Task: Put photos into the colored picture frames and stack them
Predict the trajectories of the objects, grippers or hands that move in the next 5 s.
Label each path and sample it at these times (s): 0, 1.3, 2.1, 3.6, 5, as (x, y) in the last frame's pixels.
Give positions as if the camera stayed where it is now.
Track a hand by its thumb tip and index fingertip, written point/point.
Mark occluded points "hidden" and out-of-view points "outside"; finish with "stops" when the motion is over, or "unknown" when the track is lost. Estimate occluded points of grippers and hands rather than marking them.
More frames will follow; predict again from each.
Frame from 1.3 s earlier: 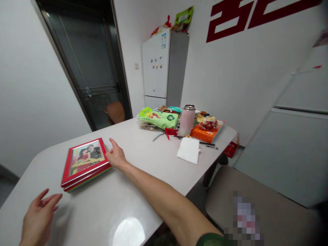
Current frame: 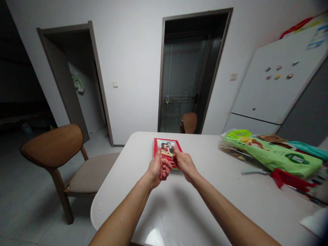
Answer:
red picture frame: (168, 151) (181, 214) (178, 209) (178, 208) (188, 203)
brown backing board with stand: hidden (179, 210) (179, 210) (178, 207) (134, 199)
photo of couple in red dress and dark suit: (168, 150) hidden hidden hidden (176, 185)
right hand: (173, 150)/(172, 162) (201, 203)/(195, 190) (165, 198)/(164, 199) (186, 213)/(178, 198) (197, 189)/(198, 177)

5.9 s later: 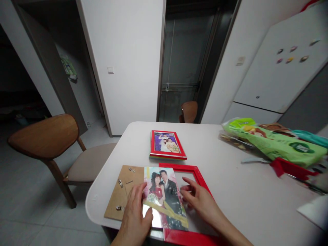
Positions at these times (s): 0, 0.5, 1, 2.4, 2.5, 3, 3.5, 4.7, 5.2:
red picture frame: (189, 203) (189, 203) (189, 203) (189, 203) (189, 203) (189, 203) (189, 203) (189, 203) (199, 199)
brown backing board with stand: (126, 191) (126, 191) (126, 191) (148, 191) (153, 193) (198, 194) (222, 181) (235, 194) (199, 203)
photo of couple in red dress and dark suit: (164, 197) (173, 175) (193, 203) (196, 197) (196, 197) (196, 197) (196, 197) (196, 197) hidden
white paper sheet: hidden hidden hidden (132, 175) (132, 175) (153, 210) (144, 209) (185, 193) (174, 195)
left hand: (149, 210)/(149, 186) (167, 196)/(169, 175) (181, 239)/(176, 204) (136, 220)/(140, 204) (139, 220)/(145, 204) (194, 235)/(183, 198) (136, 228)/(151, 219) (204, 225)/(203, 230) outside/(184, 230)
right hand: (182, 189)/(181, 177) (184, 177)/(178, 171) (201, 183)/(194, 173) (163, 212)/(155, 193) (169, 213)/(159, 194) (219, 206)/(206, 191) (237, 195)/(228, 184) (254, 211)/(238, 194) (224, 216)/(207, 199)

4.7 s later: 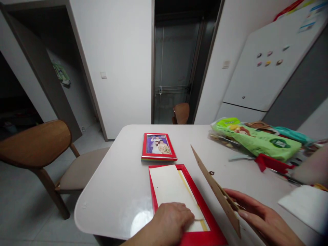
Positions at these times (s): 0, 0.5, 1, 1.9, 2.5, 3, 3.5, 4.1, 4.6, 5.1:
red picture frame: (177, 201) (172, 198) (163, 192) (165, 190) (164, 190) (163, 188) (163, 190) (162, 191) (164, 193) (164, 192)
brown backing board with stand: (216, 191) (184, 202) (168, 193) (164, 190) stops
white paper sheet: (173, 194) (162, 196) hidden hidden hidden hidden hidden hidden hidden hidden
left hand: (191, 224)/(189, 230) outside/(171, 231) (157, 231)/(157, 218) (166, 232)/(163, 218) (166, 231)/(163, 218) (165, 229)/(164, 218) (165, 231)/(161, 218) (164, 231)/(159, 219) (165, 238)/(159, 220) (167, 237)/(161, 220)
right hand: (233, 206)/(221, 191) (207, 214)/(192, 198) (182, 208)/(177, 195) (185, 190)/(177, 181) (186, 192)/(179, 186) (172, 215)/(164, 212) (167, 206)/(160, 200) (153, 183)/(154, 186) (160, 174)/(160, 175) (161, 166)/(159, 167)

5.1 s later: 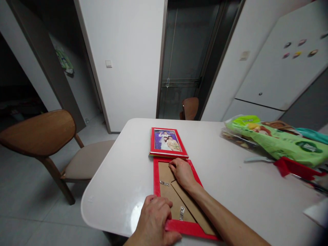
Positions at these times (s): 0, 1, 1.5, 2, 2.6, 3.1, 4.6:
red picture frame: (179, 195) (207, 190) (204, 190) (247, 206) (253, 184) (253, 187) (253, 187)
brown backing board with stand: (177, 195) (207, 188) hidden hidden hidden hidden hidden
photo of couple in red dress and dark suit: hidden hidden hidden (248, 204) (253, 183) (253, 186) (253, 186)
red picture frame: (168, 141) (168, 141) (168, 141) (168, 141) (168, 141) (166, 141) (192, 209)
left hand: (179, 240)/(173, 223) (214, 240)/(200, 217) unknown

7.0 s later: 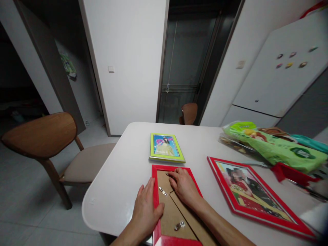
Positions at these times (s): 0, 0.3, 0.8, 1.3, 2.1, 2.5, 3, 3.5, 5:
red picture frame: (178, 205) (178, 204) (190, 206) (186, 204) (185, 203) (185, 203) (189, 209) stops
brown backing board with stand: (177, 205) (177, 202) (168, 192) (131, 202) (124, 196) (124, 196) (124, 196) (124, 196) (131, 201)
purple wedding photo with cream paper back: hidden hidden (202, 210) (202, 210) (153, 197) (154, 201) (157, 186) (194, 205) (189, 203)
left hand: (159, 202)/(154, 179) (160, 203)/(153, 179) (152, 181)/(151, 187) (120, 184)/(116, 174) (136, 206)/(133, 185) (135, 213)/(136, 197) (156, 209)/(162, 184) (170, 215)/(164, 187) (118, 240)/(123, 203)
right hand: (171, 177)/(168, 172) (182, 211)/(178, 196) (186, 193)/(180, 180) (203, 191)/(200, 178) (202, 190)/(201, 178) (197, 191)/(195, 179) (166, 178)/(160, 171) (199, 187)/(191, 175) (155, 212)/(153, 195)

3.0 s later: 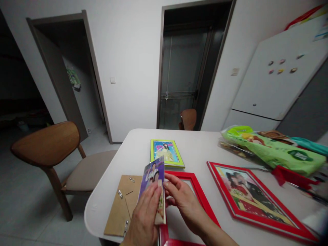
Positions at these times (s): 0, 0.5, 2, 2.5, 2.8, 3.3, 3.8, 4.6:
red picture frame: (187, 210) (187, 210) (187, 210) (187, 210) (187, 210) (187, 208) (186, 208) (183, 204)
brown backing board with stand: (126, 204) (126, 204) (132, 207) (152, 202) (184, 208) (184, 204) stops
purple wedding photo with cream paper back: (154, 188) (190, 207) (187, 208) (187, 208) hidden hidden hidden hidden
left hand: (156, 213)/(161, 189) (170, 218)/(163, 191) outside/(125, 209) (141, 236)/(143, 210) outside/(180, 222) outside/(180, 229) outside/(177, 235) outside/(172, 236)
right hand: (164, 182)/(159, 176) (197, 192)/(189, 180) (156, 217)/(154, 200) (172, 232)/(160, 209) (207, 236)/(195, 216) (200, 202)/(194, 196) (203, 205)/(196, 201) (179, 230)/(183, 236)

